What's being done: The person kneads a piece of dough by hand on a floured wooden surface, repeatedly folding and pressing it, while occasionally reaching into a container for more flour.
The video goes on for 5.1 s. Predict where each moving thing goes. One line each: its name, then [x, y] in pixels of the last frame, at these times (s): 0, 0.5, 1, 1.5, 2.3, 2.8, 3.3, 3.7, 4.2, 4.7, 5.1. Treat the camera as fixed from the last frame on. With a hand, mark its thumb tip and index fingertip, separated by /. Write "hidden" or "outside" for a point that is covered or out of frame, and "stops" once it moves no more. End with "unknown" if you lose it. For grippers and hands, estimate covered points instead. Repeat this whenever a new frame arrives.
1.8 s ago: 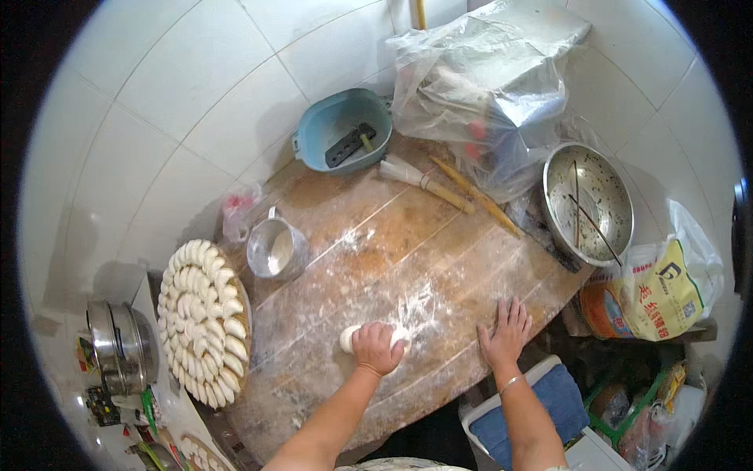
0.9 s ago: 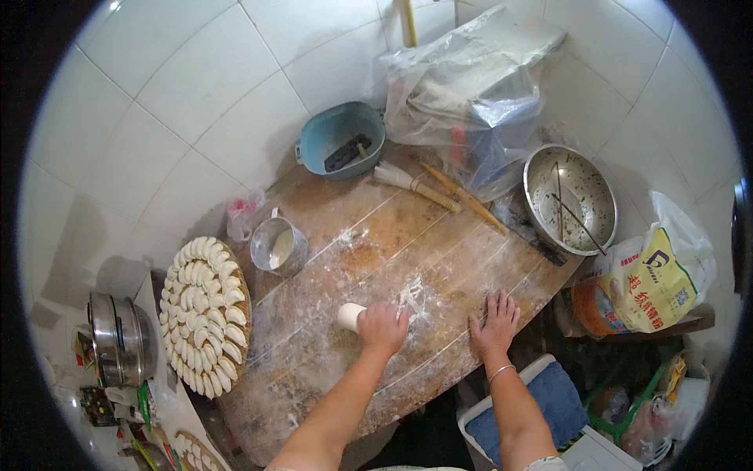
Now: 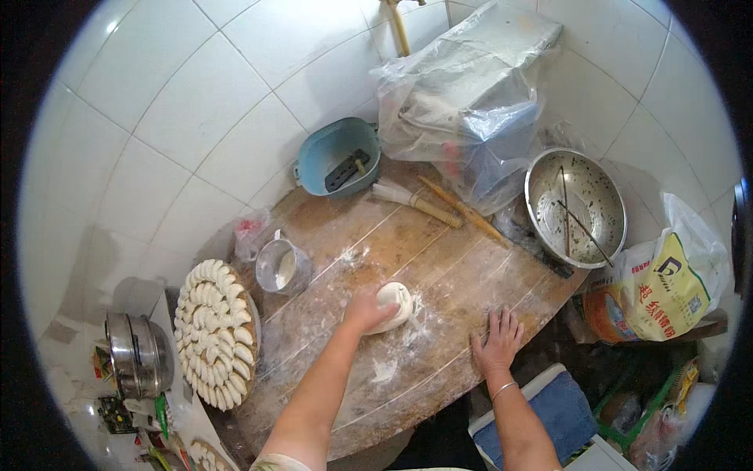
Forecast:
lump of white dough: [387, 309] [379, 350] [389, 368] [379, 350] [375, 347] [382, 313] [379, 348] [386, 319] [391, 345] [390, 340] [389, 324]
left hand: [388, 298]/[377, 285] [384, 316]/[367, 311] [397, 365]/[399, 344] [395, 328]/[386, 322] [408, 345]/[399, 333] [404, 272]/[397, 281] [413, 339]/[402, 330] [409, 280]/[399, 276] [367, 330]/[363, 322] [379, 317]/[373, 306] [378, 296]/[370, 287]

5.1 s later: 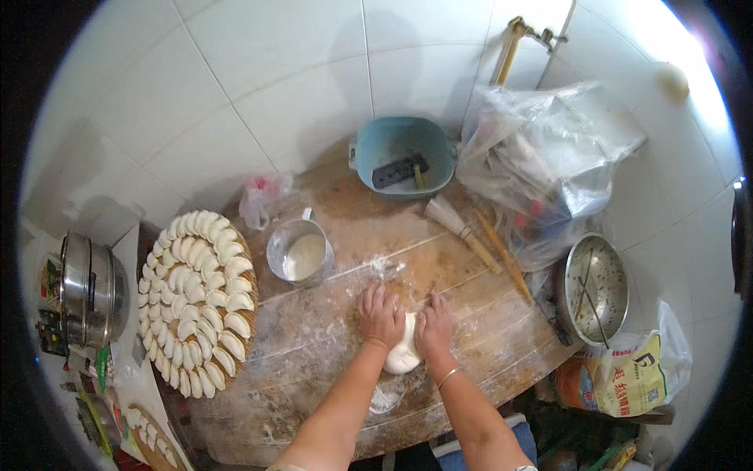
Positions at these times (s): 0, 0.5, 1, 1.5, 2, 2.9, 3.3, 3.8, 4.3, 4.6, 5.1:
lump of white dough: [402, 344] [394, 384] [397, 352] [397, 359] [414, 378] [407, 382] [404, 353] [389, 389] [406, 346] [396, 386] [398, 370]
left hand: [401, 313]/[393, 301] [375, 390]/[373, 375] [380, 364]/[372, 341] [378, 373]/[372, 365] [405, 375]/[409, 355] [397, 385]/[400, 362] [388, 357]/[377, 339] [398, 385]/[396, 371] [406, 321]/[399, 322] [394, 369]/[390, 371] [403, 332]/[398, 332]
right hand: [419, 318]/[423, 314] [390, 360]/[393, 355] [414, 310]/[409, 331] [395, 335]/[398, 333] [421, 354]/[422, 352] [415, 365]/[420, 357] [406, 324]/[412, 329] [397, 388]/[403, 374] [422, 318]/[425, 316] [401, 370]/[406, 369] [412, 339]/[416, 335]

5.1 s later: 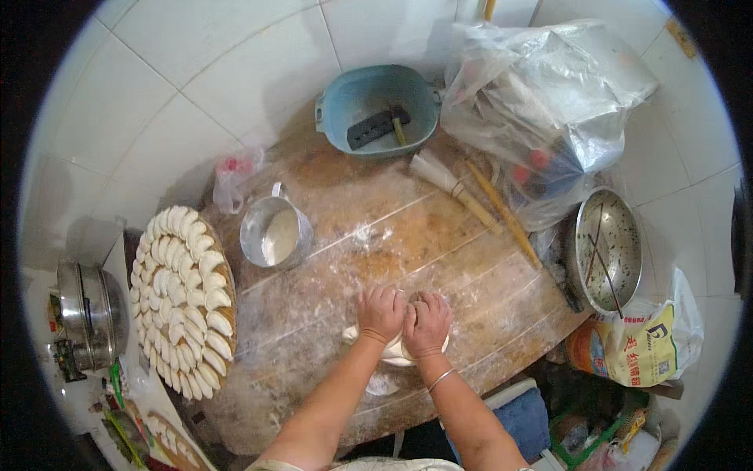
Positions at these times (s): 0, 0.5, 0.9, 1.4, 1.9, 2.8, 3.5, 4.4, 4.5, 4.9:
lump of white dough: [398, 343] [390, 355] [394, 337] [400, 318] [400, 361] [392, 371] [390, 377] [396, 368] [396, 364] [399, 332]
left hand: [400, 300]/[394, 300] [414, 359]/[411, 349] [422, 323]/[419, 310] [386, 313]/[372, 292] [392, 362]/[398, 358] [408, 353]/[400, 332] [411, 381]/[406, 363] [399, 372]/[395, 357] [402, 365]/[397, 351] [391, 288]/[383, 276]
right hand: [410, 309]/[414, 303] [419, 354]/[420, 343] [430, 328]/[438, 308] [428, 308]/[432, 309] [419, 318]/[410, 320] [396, 341]/[402, 329] [403, 376]/[406, 364] [396, 368]/[400, 354] [401, 361]/[405, 348] [411, 295]/[422, 277]

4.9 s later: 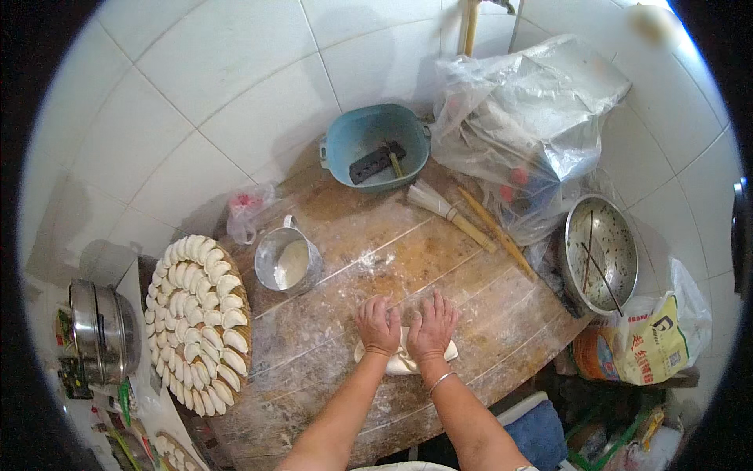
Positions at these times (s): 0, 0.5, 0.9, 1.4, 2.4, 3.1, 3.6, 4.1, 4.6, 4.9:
lump of white dough: [405, 352] [418, 348] [360, 378] [379, 365] [379, 351] [388, 317] [383, 273] [370, 287] [384, 309] [382, 306]
left hand: [396, 311]/[389, 300] [428, 347]/[417, 330] [362, 384]/[358, 360] [377, 366]/[369, 350] [401, 347]/[394, 335] [421, 322]/[408, 301] [389, 223]/[377, 220] [367, 263]/[363, 261] [395, 323]/[381, 296] [407, 307]/[395, 280]
right hand: [415, 317]/[425, 300] [453, 323]/[450, 329] [364, 357]/[365, 347] [369, 374]/[368, 353] [404, 347]/[406, 331] [480, 348]/[498, 324] [471, 362]/[492, 338] [468, 350]/[488, 330] [467, 345]/[489, 326] [469, 354]/[491, 332]

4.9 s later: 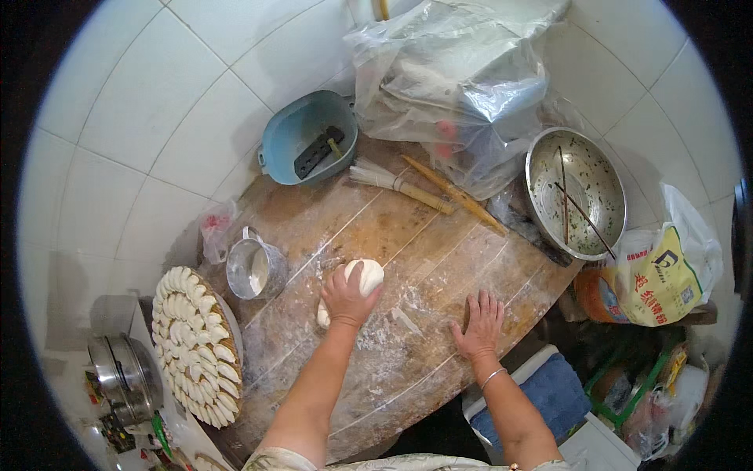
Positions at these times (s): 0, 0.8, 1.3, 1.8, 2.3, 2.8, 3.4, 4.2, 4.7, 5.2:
lump of white dough: [352, 292] [373, 365] [380, 363] [379, 361] [375, 358] [396, 394] [395, 394] [393, 374] [376, 377] [379, 354]
left hand: [378, 287]/[358, 264] [375, 369]/[348, 343] [383, 363]/[345, 347] [376, 351]/[353, 342] [365, 354]/[350, 344] [387, 396]/[377, 387] [402, 394]/[400, 381] [395, 347]/[384, 339] [403, 381]/[394, 364] [395, 326]/[386, 324]
right hand: [453, 323]/[472, 296] [438, 360]/[455, 336] [450, 385]/[457, 374] [456, 368]/[464, 364] [473, 384]/[475, 378] [429, 380]/[424, 374] [447, 362]/[458, 339] [443, 351]/[460, 329] [445, 348]/[458, 320] [442, 355]/[460, 325]

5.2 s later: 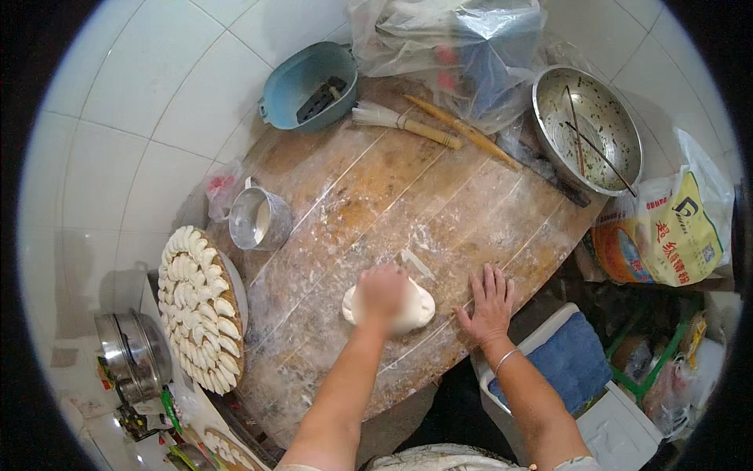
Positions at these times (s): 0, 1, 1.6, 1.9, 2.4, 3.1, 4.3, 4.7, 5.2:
lump of white dough: [388, 306] [383, 297] [375, 295] [368, 329] [354, 354] [361, 319] [360, 298] [359, 311] [361, 311]
left hand: [405, 275]/[396, 273] [384, 262]/[365, 249] [375, 269]/[359, 251] [363, 298]/[362, 281] [348, 348]/[331, 335] [376, 295]/[365, 292] [355, 253]/[347, 252] [393, 289]/[381, 284] [399, 309]/[388, 294]
right hand: [456, 308]/[474, 273] [454, 309]/[473, 274] [456, 292]/[475, 265] [460, 293]/[477, 265] [466, 285]/[481, 259] [463, 305]/[480, 273] [457, 306]/[476, 275] [461, 292]/[477, 265] [453, 311]/[474, 276]

